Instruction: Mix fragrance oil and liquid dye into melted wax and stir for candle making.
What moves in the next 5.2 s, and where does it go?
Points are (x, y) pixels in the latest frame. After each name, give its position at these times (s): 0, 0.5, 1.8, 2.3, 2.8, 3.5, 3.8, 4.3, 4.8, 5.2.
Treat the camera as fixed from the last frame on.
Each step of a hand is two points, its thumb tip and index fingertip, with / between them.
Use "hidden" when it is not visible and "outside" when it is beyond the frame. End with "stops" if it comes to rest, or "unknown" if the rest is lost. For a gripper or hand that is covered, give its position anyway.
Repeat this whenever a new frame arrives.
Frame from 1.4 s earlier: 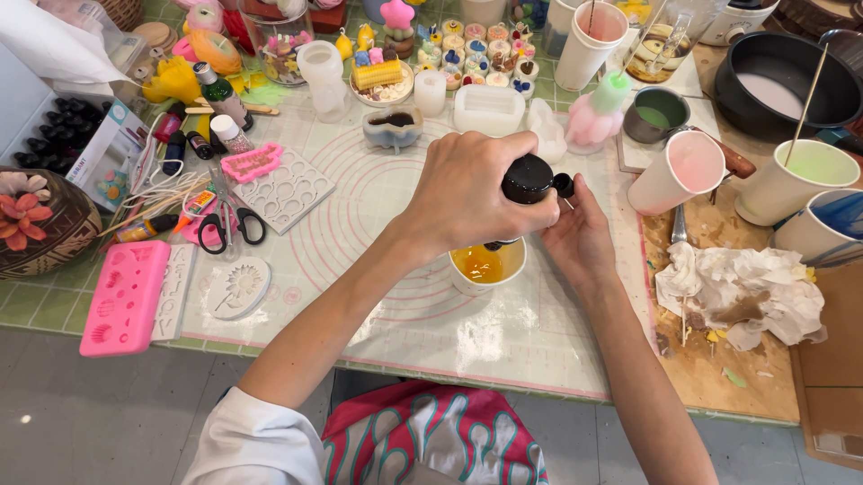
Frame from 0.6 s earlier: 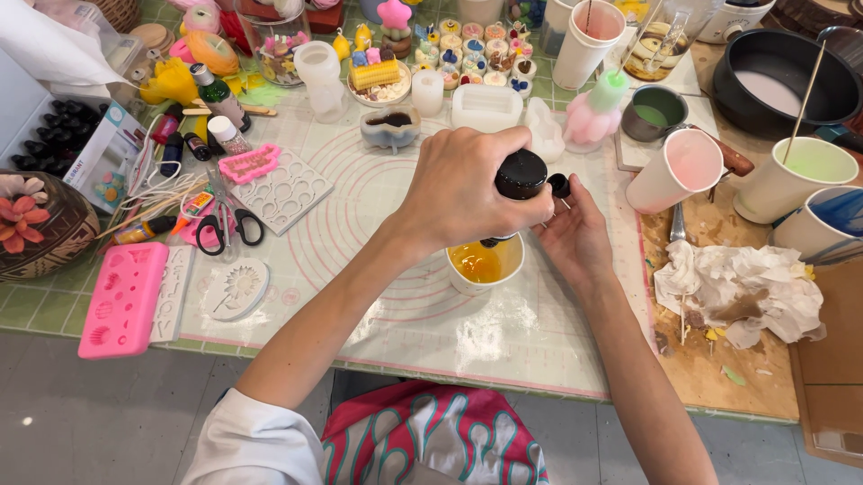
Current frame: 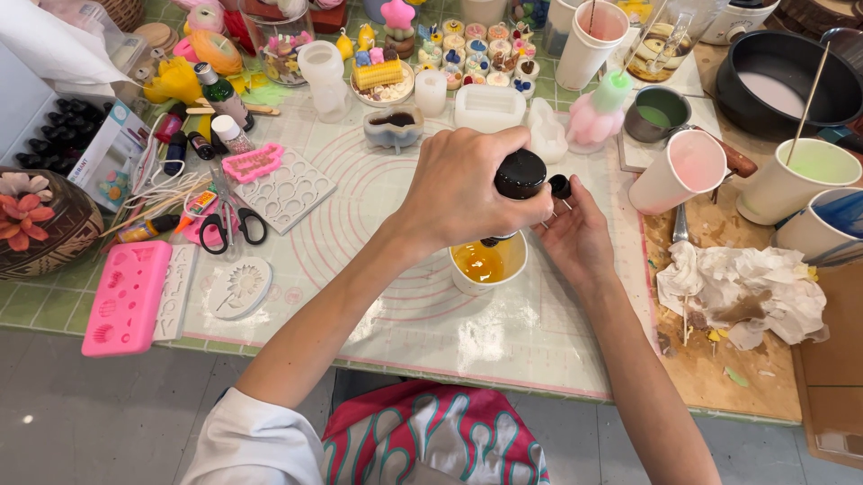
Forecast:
dark fragrance oil bottle with white label: (516, 186) (518, 183) (511, 195) (505, 201) stops
small black bottle cap: (560, 187) (558, 187) (553, 196) (547, 203) (551, 194) stops
left hand: (544, 191)/(510, 174) (546, 190)/(513, 172) (545, 199)/(508, 183) (538, 196)/(502, 183) (538, 199)/(504, 187) (532, 204)/(495, 194) stops
right hand: (577, 179)/(556, 183) (573, 181)/(553, 183) (571, 191)/(550, 194) (566, 199)/(541, 192) (570, 194)/(546, 194) stops

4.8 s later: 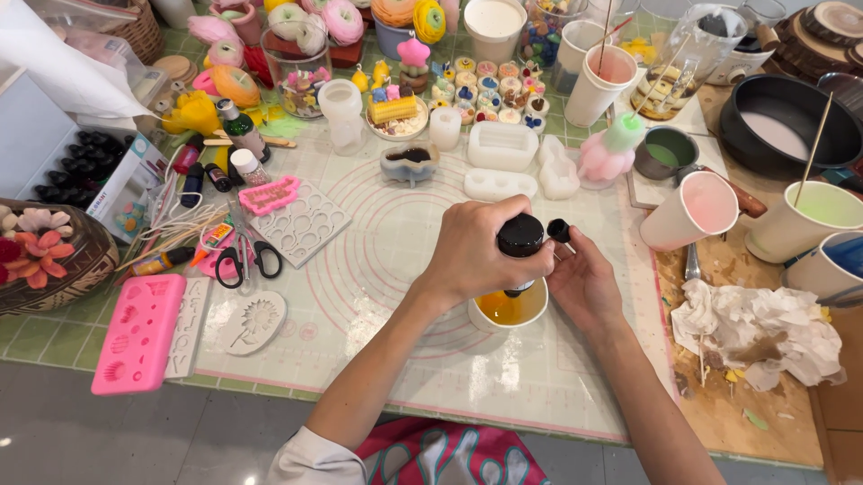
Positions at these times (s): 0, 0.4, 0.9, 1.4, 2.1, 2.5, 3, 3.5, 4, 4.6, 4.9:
dark fragrance oil bottle with white label: (519, 247) (519, 246) (517, 245) (515, 244) (467, 240) (463, 231) (459, 225) (445, 225) (364, 169) (299, 143) (299, 143)
small black bottle cap: (558, 230) (559, 230) (560, 230) (561, 230) (555, 243) (526, 255) (520, 230) (492, 212) (367, 145) (286, 115) (286, 115)
left hand: (550, 248)/(517, 236) (551, 248)/(515, 237) (550, 247)/(512, 236) (544, 245)/(514, 234) (472, 208)/(458, 235) (443, 200)/(451, 228) (440, 209)/(456, 218) (430, 226)/(436, 215) (381, 195)/(358, 164) (291, 149)/(265, 121) (209, 191)/(185, 202)
right hand: (576, 231)/(556, 229) (577, 230)/(559, 229) (578, 231)/(558, 230) (579, 231)/(558, 229) (565, 252)/(561, 229) (529, 273)/(534, 239) (566, 198)/(540, 202) (504, 215)/(510, 198) (475, 186)/(480, 203) (562, 200)/(550, 219) (548, 223)/(540, 210)

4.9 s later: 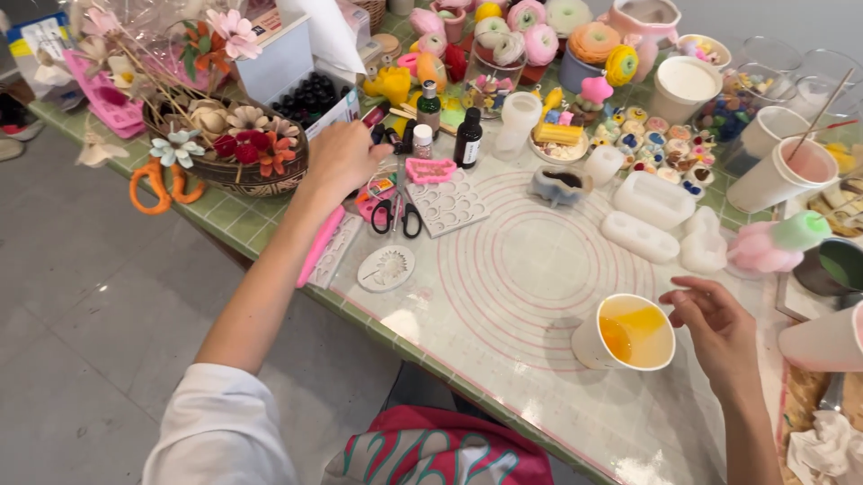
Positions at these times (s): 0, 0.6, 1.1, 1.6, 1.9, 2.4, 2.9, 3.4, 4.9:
white paper cup of yellow-orange wax: (627, 334) (627, 334) (627, 334) (627, 334) (632, 336) (628, 343) (625, 350) (622, 353) (698, 323)
thin wooden stirring stick: hidden hidden (380, 106) (604, 259) (590, 294) (618, 249) (595, 316) (601, 316) (692, 284)
left hand: (384, 155)/(362, 158) (350, 175)/(351, 172) (341, 119)/(341, 116) (564, 252)/(578, 244) (553, 295)/(564, 312) (629, 227)/(617, 265) (606, 330)/(601, 329) (617, 328)/(611, 327) (710, 290)/(705, 290)
right hand: (682, 297)/(676, 282) (690, 300)/(668, 296) (700, 304)/(669, 297) (652, 401)/(650, 291) (605, 390)/(619, 305) (599, 384)/(617, 322) (601, 388)/(614, 325) (598, 392)/(612, 332) (658, 343)/(694, 295)

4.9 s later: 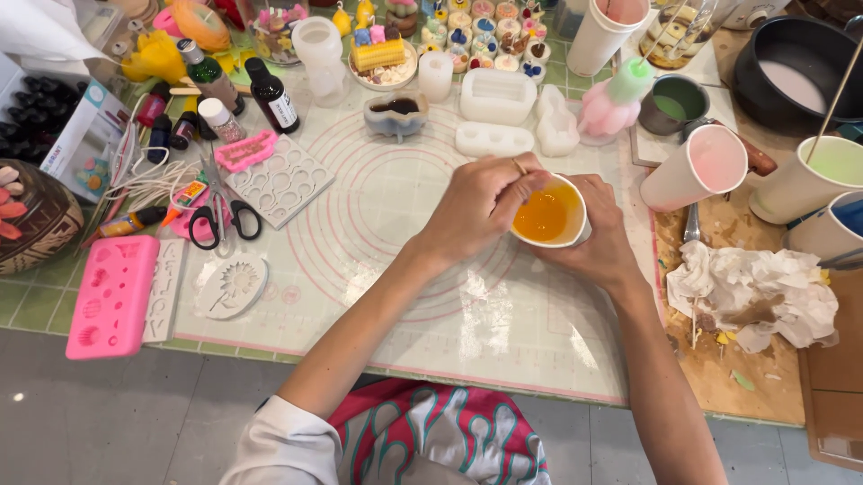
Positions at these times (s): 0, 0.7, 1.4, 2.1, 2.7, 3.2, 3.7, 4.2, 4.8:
thin wooden stirring stick: (527, 178) (523, 181) (523, 186) (521, 183) (528, 188) (524, 189) (523, 189) (527, 196) (514, 192)
left hand: (542, 179)/(542, 178) (538, 185)/(535, 185) (541, 196)/(541, 197) (537, 194)/(536, 195) (536, 187)/(529, 189) (534, 185)/(522, 187) (531, 187)/(523, 186) (537, 197)/(530, 196) (529, 201)/(527, 201)
right hand: (530, 241)/(544, 183) (534, 242)/(544, 185) (534, 243)/(546, 185) (533, 243)/(546, 184) (535, 244)/(545, 185) (535, 246)/(546, 184) (531, 241)/(556, 169) (526, 237)/(548, 182) (529, 241)/(542, 186)

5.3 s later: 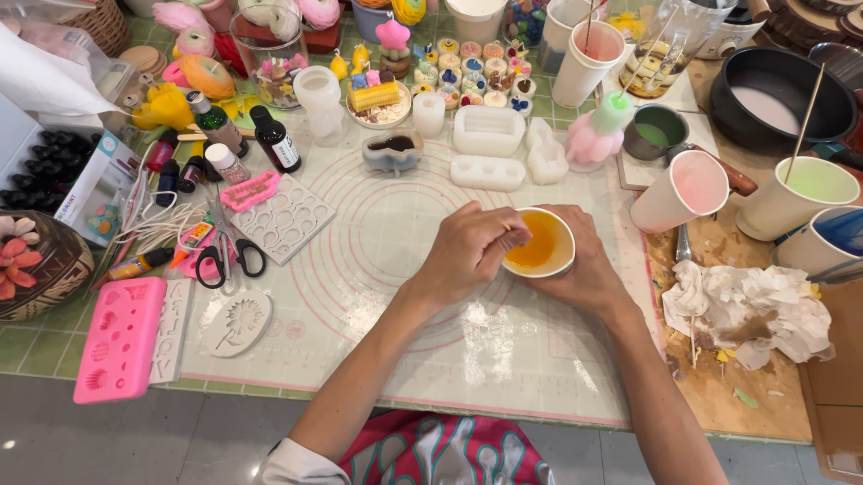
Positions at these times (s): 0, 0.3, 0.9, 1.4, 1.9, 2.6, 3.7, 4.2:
white paper cup of yellow-orange wax: (538, 244) (537, 243) (539, 236) (545, 231) (582, 192) (556, 111) (550, 102) (547, 102)
thin wooden stirring stick: (514, 230) (508, 228) (520, 223) (530, 215) (579, 142) (537, 63) (527, 60) (525, 55)
left hand: (525, 236)/(522, 234) (527, 234)/(524, 231) (527, 227)/(520, 223) (540, 218)/(535, 215) (597, 156)/(594, 152) (550, 58)/(542, 71) (540, 55)/(532, 60) (540, 52)/(537, 58)
right hand: (521, 271)/(529, 220) (521, 271)/(528, 221) (520, 266)/(534, 212) (516, 255)/(539, 206) (544, 210)/(580, 153) (532, 141)/(549, 81) (529, 132)/(544, 77) (525, 130)/(539, 76)

